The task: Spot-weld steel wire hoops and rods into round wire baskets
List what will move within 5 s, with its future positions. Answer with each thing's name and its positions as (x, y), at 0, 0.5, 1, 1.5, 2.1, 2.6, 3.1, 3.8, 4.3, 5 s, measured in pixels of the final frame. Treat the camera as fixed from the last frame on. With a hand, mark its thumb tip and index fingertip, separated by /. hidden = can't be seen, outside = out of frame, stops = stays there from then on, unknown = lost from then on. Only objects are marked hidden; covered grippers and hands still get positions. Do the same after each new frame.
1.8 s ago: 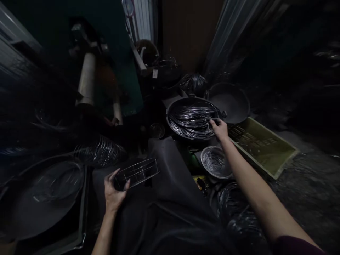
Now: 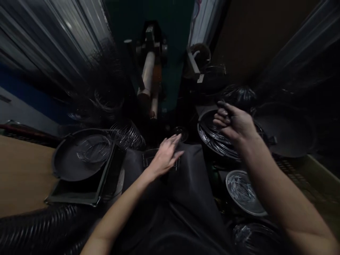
round wire basket: (159, 160) (165, 160) (165, 160) (165, 160) (165, 152) (158, 139) (157, 133) (157, 132) (155, 133) (153, 132)
pair of U-shaped wire hoops: hidden (167, 132) (168, 134) (167, 135) (162, 128) (159, 116) (161, 116) (160, 116) (162, 116) hidden
left hand: (183, 155)/(183, 137) (171, 129)/(176, 133) (161, 130)/(164, 133) (159, 130)/(162, 134) (157, 156)/(156, 142) (152, 139)/(148, 128) (151, 134)/(147, 122) (150, 130)/(147, 119) (146, 132)/(142, 121) (144, 131)/(139, 121)
right hand: (220, 104)/(222, 106) (172, 142)/(172, 143) (164, 141)/(169, 140) (156, 142)/(158, 142) (155, 127)/(159, 126) (151, 108)/(157, 110) (149, 105)/(156, 107) (150, 103)/(155, 106) (158, 100)/(158, 105) (149, 103)/(154, 107)

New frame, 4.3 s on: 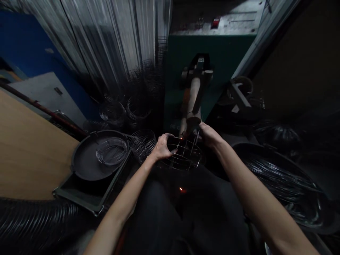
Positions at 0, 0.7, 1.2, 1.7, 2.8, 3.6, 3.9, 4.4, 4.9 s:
round wire basket: (182, 153) (180, 151) (179, 150) (181, 152) hidden (191, 210) (184, 204) (187, 202) (185, 185)
pair of U-shaped wire hoops: (197, 138) hidden hidden hidden (191, 159) (200, 184) (199, 174) (199, 163) (191, 151)
right hand: (196, 121)/(195, 125) (186, 122)/(189, 126) (186, 123)/(189, 125) (189, 121)/(192, 123) (197, 156)/(190, 149) (198, 177)/(194, 159) (193, 208)/(188, 201) (189, 182)/(189, 184) (184, 159)/(188, 159)

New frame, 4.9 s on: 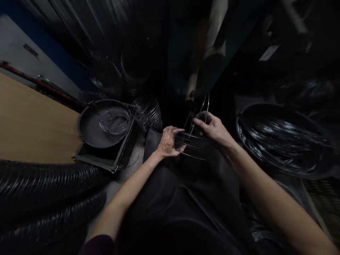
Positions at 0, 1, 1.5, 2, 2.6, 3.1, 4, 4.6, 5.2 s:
round wire basket: (191, 147) (193, 112) (193, 113) (189, 114) (184, 112) (187, 111) (196, 143) (198, 210) (195, 200)
pair of U-shaped wire hoops: (202, 110) (210, 90) (208, 92) (206, 95) hidden hidden (211, 118) (204, 141) (196, 136)
left hand: (186, 146)/(185, 129) (186, 112)/(183, 97) (185, 110)/(183, 93) (182, 110)/(174, 93) (179, 108)/(170, 89) (179, 107)/(171, 89) (204, 125)/(203, 132) (193, 132)/(191, 139) (184, 136)/(191, 129)
right hand: (194, 119)/(198, 120) (199, 83)/(202, 87) (198, 82)/(204, 87) (202, 80)/(208, 83) (195, 79)/(203, 82) (196, 79)/(203, 78) (219, 142)/(211, 136) (226, 147)/(220, 146) (216, 144)/(205, 132)

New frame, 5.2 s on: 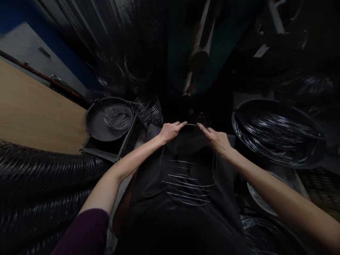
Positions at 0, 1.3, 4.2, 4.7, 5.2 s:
round wire basket: (187, 183) (189, 158) (166, 127) (172, 121) (161, 116)
pair of U-shaped wire hoops: (190, 127) (191, 96) (199, 105) (197, 107) (186, 106)
left hand: (179, 128)/(186, 122) (181, 94)/(180, 95) (153, 118)/(159, 126) (162, 112)/(165, 113) (152, 110)/(156, 114)
right hand: (208, 135)/(198, 124) (202, 98)/(197, 92) (269, 178)/(272, 177) (259, 181)/(259, 176) (249, 155)/(246, 157)

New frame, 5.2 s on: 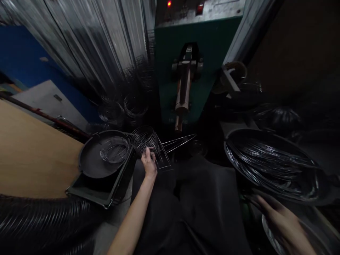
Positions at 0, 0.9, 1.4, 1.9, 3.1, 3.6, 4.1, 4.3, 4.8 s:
round wire basket: (157, 152) (157, 146) (158, 146) (158, 147) (168, 155) (165, 170) (165, 161) (162, 158) (156, 151)
pair of U-shaped wire hoops: (179, 142) (178, 137) (177, 137) (177, 136) (187, 157) (186, 145) (189, 150) (187, 149) (179, 144)
left hand: (148, 148)/(152, 150) (145, 144)/(150, 147) (146, 141)/(151, 144) (145, 138)/(151, 142) (172, 175)/(172, 173) (149, 153)/(153, 159) (154, 154)/(155, 161) (152, 152)/(153, 158) (144, 149)/(149, 155)
right hand: (254, 194)/(251, 196) (180, 136)/(184, 138) (181, 135)/(184, 137) (180, 133)/(184, 134) (180, 148)/(180, 149) (202, 190)/(200, 185) (281, 237)/(279, 238) (279, 221)/(279, 221) (188, 144)/(189, 146)

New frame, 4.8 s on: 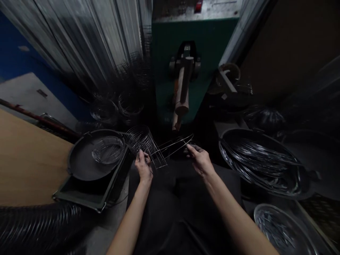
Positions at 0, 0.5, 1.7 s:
pair of U-shaped wire hoops: (177, 144) (175, 140) (175, 135)
short steel rod: (185, 142) (180, 139) (180, 133)
left hand: (141, 150)/(146, 156) (141, 143)/(145, 150) (143, 137)/(146, 144)
right hand: (187, 144)/(187, 146) (179, 140)/(183, 141) (181, 134)/(183, 135)

